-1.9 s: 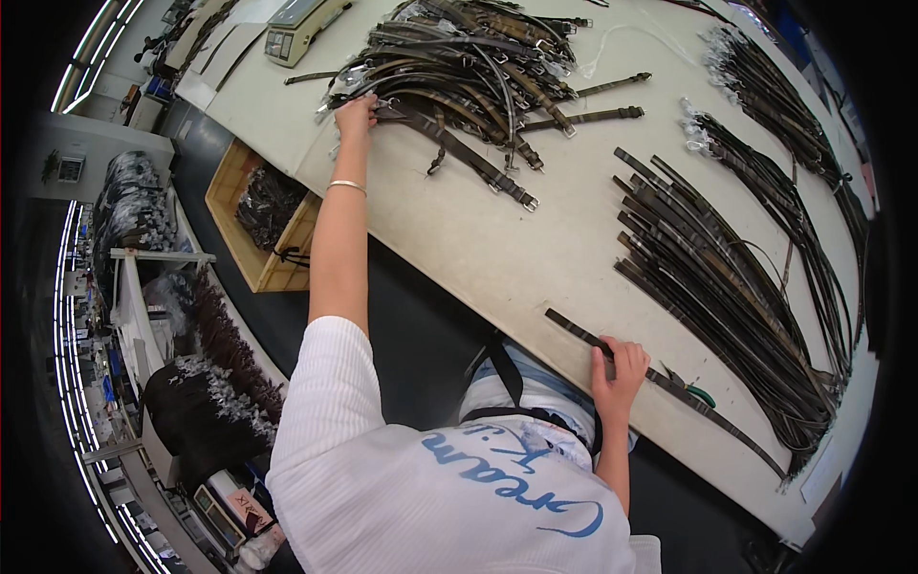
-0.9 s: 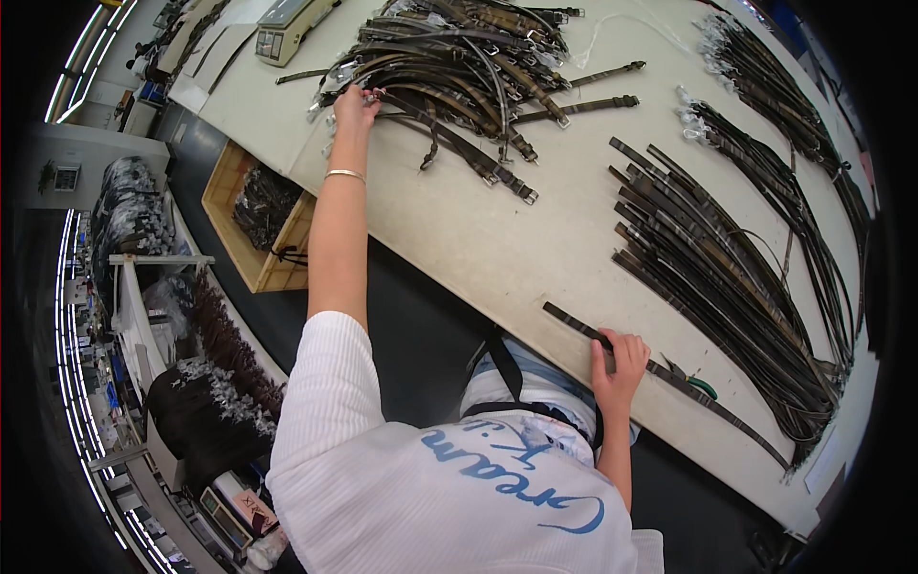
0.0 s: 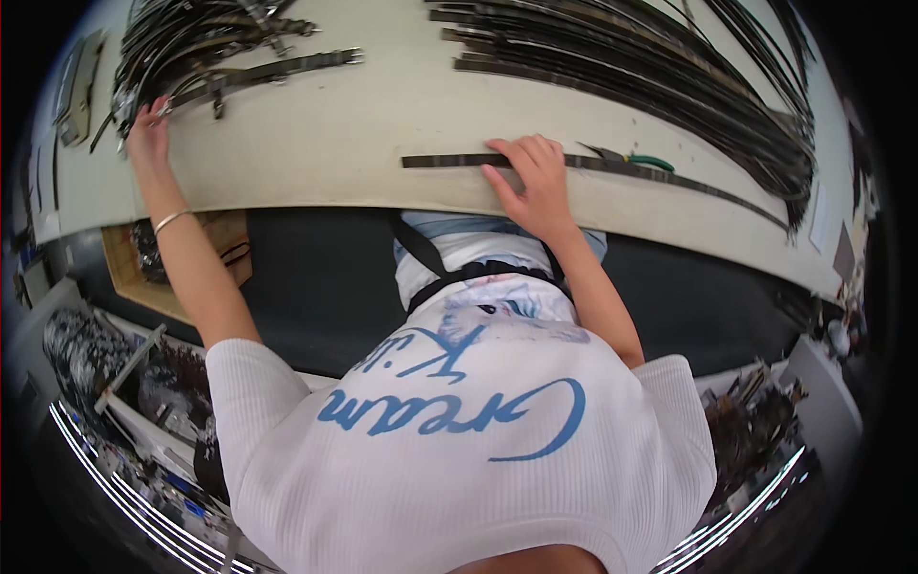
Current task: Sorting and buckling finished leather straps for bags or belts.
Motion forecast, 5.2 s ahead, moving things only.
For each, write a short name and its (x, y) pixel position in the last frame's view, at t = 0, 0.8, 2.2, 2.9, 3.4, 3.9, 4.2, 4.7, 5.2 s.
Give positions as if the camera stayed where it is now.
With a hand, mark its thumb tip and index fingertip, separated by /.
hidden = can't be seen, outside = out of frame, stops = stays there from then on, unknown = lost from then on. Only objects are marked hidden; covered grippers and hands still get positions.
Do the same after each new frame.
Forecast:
long dark plaid strap with holes: (614, 166) (614, 166) (662, 186) (675, 210) (615, 189) (618, 184) (606, 181) (592, 185) (596, 172)
short dark strap with buckle and clip: (265, 72) (290, 72) (437, 125) (491, 154) (518, 139) (464, 159) (452, 172) stops
left hand: (158, 112)/(150, 102) (273, 73)/(275, 41) (547, 168)/(558, 139) (522, 178)/(533, 145) (404, 167)/(413, 136) (590, 160)/(580, 144) (584, 167)/(576, 161) (582, 174)/(573, 169) (574, 168)/(570, 164)
right hand: (491, 169)/(495, 152) (497, 173)/(497, 158) (576, 175)/(579, 129) (628, 163)/(621, 135) (668, 158)/(656, 126) (685, 149)/(666, 119) (735, 175)/(710, 146) (697, 156)/(664, 147) (725, 173)/(694, 153)

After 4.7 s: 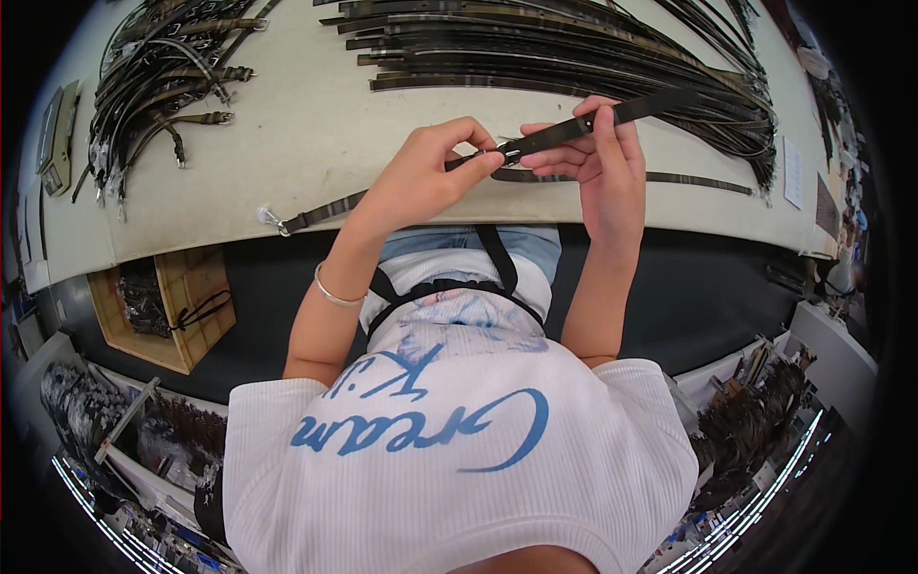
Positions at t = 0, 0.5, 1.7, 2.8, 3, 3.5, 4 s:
long dark plaid strap with holes: (524, 175) (527, 162) (556, 165) (473, 162) (551, 152) (542, 173) (536, 160)
short dark strap with buckle and clip: (387, 189) (384, 191) (398, 184) (407, 180) (397, 183) (398, 193) (388, 154)
left hand: (497, 161)/(490, 159) (490, 157)/(488, 155) (511, 160)/(500, 162) (489, 160)/(508, 157) (494, 151)/(504, 145) (499, 175)/(503, 145) (492, 162)/(478, 134)
right hand: (611, 108)/(575, 110) (649, 120)/(611, 108) (692, 143)/(678, 125) (557, 148)/(508, 108) (533, 145)/(519, 123) (514, 141)/(504, 155) (516, 134)/(507, 147)

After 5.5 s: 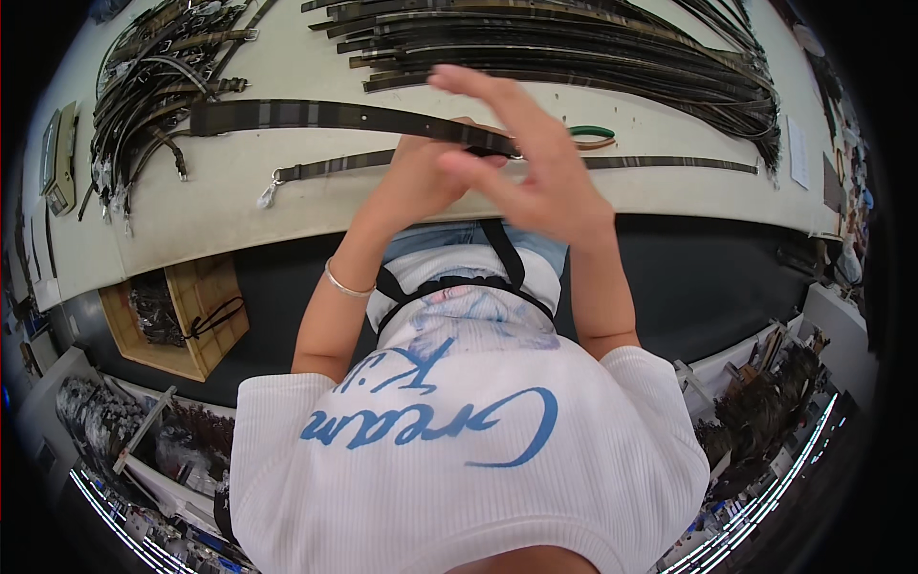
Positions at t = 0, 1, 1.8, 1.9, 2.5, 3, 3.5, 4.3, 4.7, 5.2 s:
long dark plaid strap with holes: (509, 146) (557, 153) (550, 154) (544, 153) (535, 125) (550, 126) (538, 154) (554, 136) (582, 141) (572, 122)
short dark strap with buckle and clip: (387, 158) (397, 157) (399, 159) (397, 159) (392, 157) (387, 157) (385, 156) (386, 149) (473, 150) (447, 147)
left hand: (486, 162)/(490, 142) (502, 164)/(507, 138) (506, 174)/(512, 150) (505, 174)/(511, 148) (501, 168)/(504, 141) (479, 152)/(495, 119) (473, 149)/(485, 122) (471, 133)/(458, 135) (394, 158)/(396, 168) (353, 164)/(348, 176)
right hand: (459, 143)/(449, 88) (553, 150)/(556, 155) (517, 155)/(523, 162) (531, 152)/(534, 159) (528, 148)/(518, 147) (582, 108)/(544, 101) (524, 137)/(502, 143) (531, 125)/(515, 126) (592, 134)/(574, 135) (598, 120)/(588, 98)

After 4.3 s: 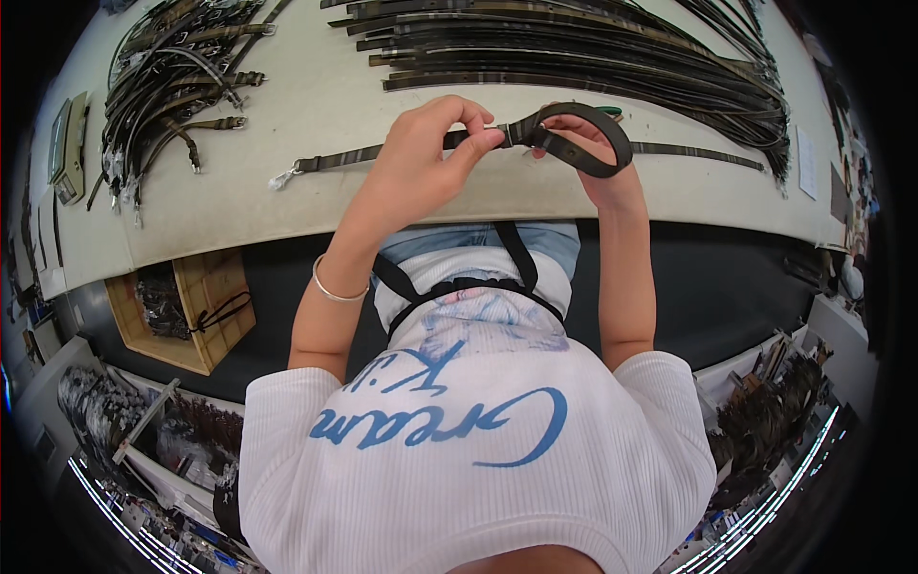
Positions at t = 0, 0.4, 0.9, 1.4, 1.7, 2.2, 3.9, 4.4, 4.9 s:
long dark plaid strap with holes: (571, 141) (598, 147) (588, 128) (579, 129) (578, 86) (547, 79) (555, 91) stops
short dark strap with buckle and clip: (404, 148) (491, 152) (465, 148) (447, 146) (439, 110) (433, 114) (445, 162) (463, 165) (469, 164)
green-handled pliers: (601, 112) (601, 112) (601, 112) (601, 112) (564, 126) (574, 146) (425, 170) (446, 172) (456, 172)
left hand: (490, 135)/(477, 136) (413, 157)/(414, 167) (370, 162)/(364, 173) (362, 158)/(355, 170) (360, 129)/(363, 142) (372, 163)/(380, 139) (407, 189)/(413, 184) (416, 205)/(415, 179) (412, 204)/(394, 190)
right hand: (548, 129)/(533, 130) (608, 140)/(590, 141) (612, 126)/(604, 105) (588, 167)/(583, 149) (589, 137)/(589, 121) (588, 165)/(607, 168) (471, 185)/(480, 166) (476, 162)/(476, 138) (478, 165)/(483, 150)

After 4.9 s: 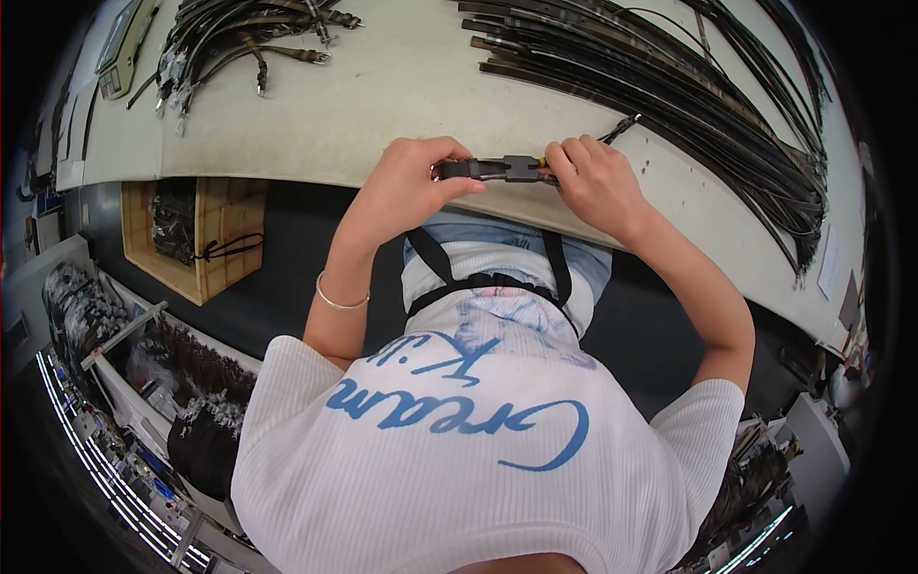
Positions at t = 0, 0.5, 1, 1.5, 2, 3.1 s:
long dark plaid strap with holes: (638, 123) (640, 123) (638, 123) (641, 123) (640, 122) (654, 109)
short dark strap with buckle and clip: (545, 166) (545, 158) (527, 132) (529, 133) (528, 128) (563, 115)
green-handled pliers: (539, 169) (552, 164) (610, 192) (611, 190) (607, 179) (586, 174)
left hand: (481, 187)/(465, 169) (473, 172)/(461, 159) (455, 154)/(443, 138) (455, 154)/(443, 136) (458, 150)/(445, 132) (499, 140)/(489, 115)
right hand: (548, 171)/(557, 158) (562, 167)/(570, 134) (620, 204)/(630, 185) (621, 203)/(626, 189) (620, 198)/(622, 186) (537, 115)/(544, 113)

